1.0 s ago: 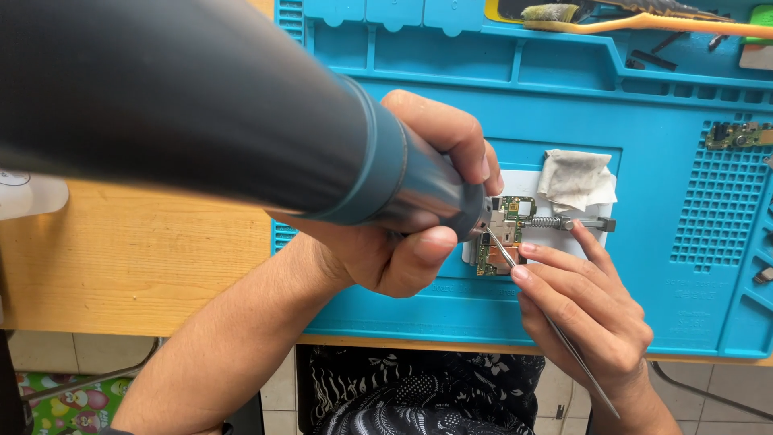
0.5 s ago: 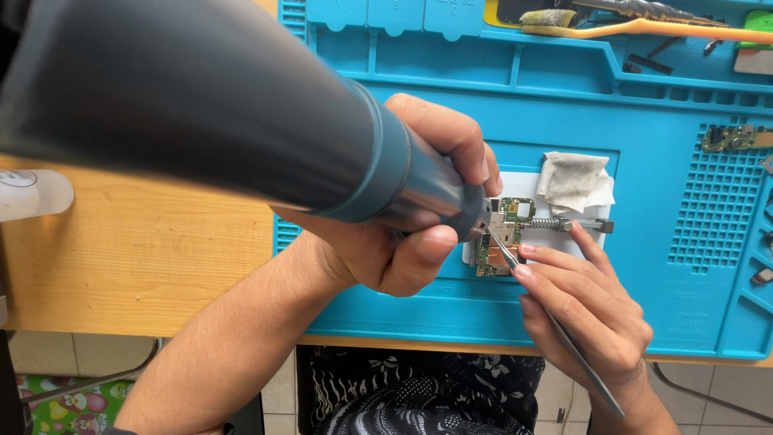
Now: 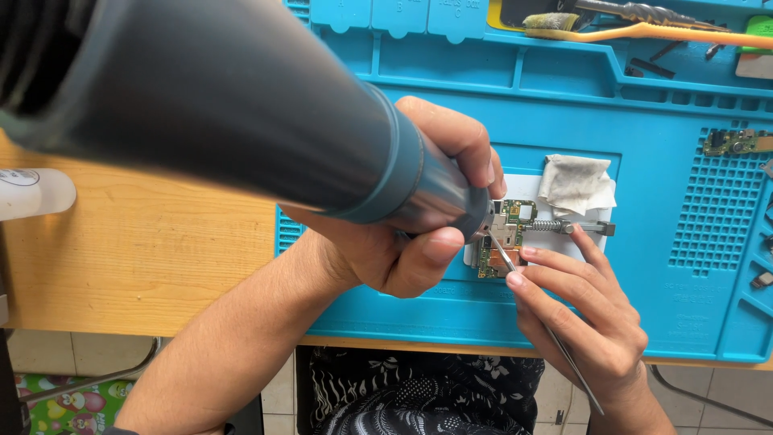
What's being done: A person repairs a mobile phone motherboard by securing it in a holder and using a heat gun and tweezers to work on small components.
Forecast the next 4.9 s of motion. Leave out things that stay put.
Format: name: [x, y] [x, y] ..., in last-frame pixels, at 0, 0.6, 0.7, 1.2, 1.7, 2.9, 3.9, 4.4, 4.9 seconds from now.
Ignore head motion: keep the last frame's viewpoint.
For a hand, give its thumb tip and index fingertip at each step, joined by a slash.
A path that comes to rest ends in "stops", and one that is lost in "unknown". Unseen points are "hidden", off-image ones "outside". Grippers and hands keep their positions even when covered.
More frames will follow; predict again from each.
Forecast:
dark grey heat gun with teal ring: [308, 135] [297, 142] [296, 144] [279, 144] [311, 168] [331, 336] [282, 225] [303, 242] [292, 224]
metal tweezers: [550, 326] [632, 328] [661, 285] [629, 250] [715, 52] outside [703, 201] [674, 201] [647, 234]
orange toothbrush: [652, 31] [652, 31] [652, 31] [652, 31] [663, 18] [670, 52] [663, 32] stops
left hand: [464, 242]/[484, 181] [456, 244]/[476, 169] [452, 244]/[475, 167] [442, 213]/[449, 149] [443, 261]/[398, 148] [477, 385]/[501, 266] [455, 267]/[465, 196] [466, 257]/[476, 193] [450, 249]/[464, 181]
right hand: [523, 286]/[510, 281] [615, 327]/[589, 273] [617, 274]/[616, 238] [601, 231]/[585, 225] [685, 17]/[701, 9] outside [645, 197]/[632, 153] [619, 205]/[623, 187] [569, 240]/[598, 220]

